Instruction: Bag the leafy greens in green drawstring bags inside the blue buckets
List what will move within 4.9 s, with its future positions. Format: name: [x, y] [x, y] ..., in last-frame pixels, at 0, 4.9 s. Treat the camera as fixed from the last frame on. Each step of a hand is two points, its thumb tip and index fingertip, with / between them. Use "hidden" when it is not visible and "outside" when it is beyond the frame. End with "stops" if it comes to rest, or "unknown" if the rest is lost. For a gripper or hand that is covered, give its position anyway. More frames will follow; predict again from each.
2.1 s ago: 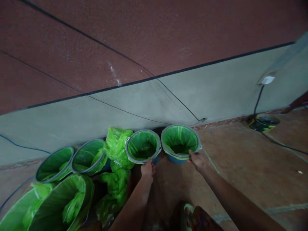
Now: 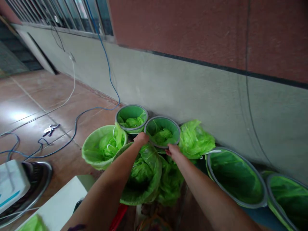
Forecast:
blue bucket: [163, 137] outside
green drawstring bag with green contents: [163, 134] outside
gray plastic bucket ring: [162, 132] outside
left hand: [148, 137]/[146, 138] [211, 227]/[208, 211]
right hand: [167, 144]/[167, 145] outside

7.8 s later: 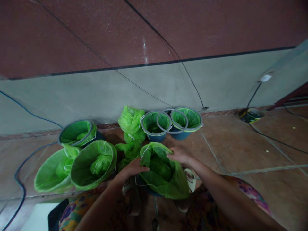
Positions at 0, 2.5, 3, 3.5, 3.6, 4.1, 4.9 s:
left hand: [148, 170]/[148, 165] [140, 154]/[140, 153] [140, 161]/[139, 163] [143, 166]/[142, 164] [142, 165]/[142, 163] [140, 155]/[138, 157] [141, 152]/[138, 161]
right hand: [167, 156]/[169, 157] [178, 153]/[180, 153] [179, 153]/[181, 153] unknown

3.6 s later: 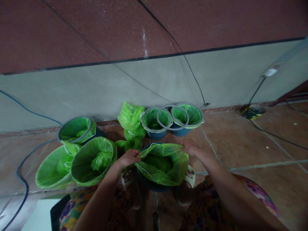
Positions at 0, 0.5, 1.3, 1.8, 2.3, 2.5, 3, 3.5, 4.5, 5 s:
green drawstring bag with green contents: [162, 164] [161, 164] [161, 164] [161, 162] [159, 161] [159, 160] [155, 162] [157, 164] [160, 165] [160, 166]
left hand: [142, 161]/[142, 160] [140, 152]/[138, 154] [141, 149]/[138, 158] [140, 149]/[138, 154] [132, 145]/[131, 150] [132, 145]/[131, 150] [132, 140]/[131, 145] [135, 137]/[132, 142] [144, 133]/[146, 136] [153, 133]/[157, 131]

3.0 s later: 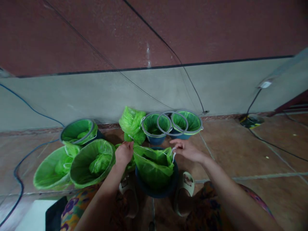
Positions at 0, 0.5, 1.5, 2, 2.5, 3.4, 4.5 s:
green drawstring bag with green contents: [154, 166] [155, 167] [158, 168] [158, 169] [157, 168] [154, 171] [153, 174]
left hand: [133, 143]/[131, 148] [135, 140]/[132, 145] [145, 136]/[146, 140] [152, 137]/[157, 135] [155, 142]/[158, 144] [158, 146]/[160, 154] [156, 150]/[161, 151]
right hand: [174, 151]/[169, 145] [168, 144]/[165, 138] [152, 147]/[149, 141] [156, 136]/[153, 137] [171, 129]/[170, 124] [157, 141]/[157, 142] [157, 151]/[152, 149]

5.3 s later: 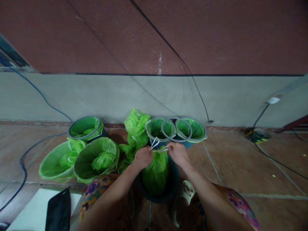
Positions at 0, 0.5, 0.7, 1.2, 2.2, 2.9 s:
left hand: [152, 151]/[152, 155] [155, 142]/[155, 147] [155, 143]/[157, 146] [163, 151]/[162, 153] [159, 152]/[166, 147] [159, 147]/[160, 146]
right hand: [169, 147]/[167, 149] [163, 145]/[161, 145] [163, 145]/[161, 144] [160, 148]/[157, 141] [162, 151]/[158, 150] [160, 147]/[159, 150]

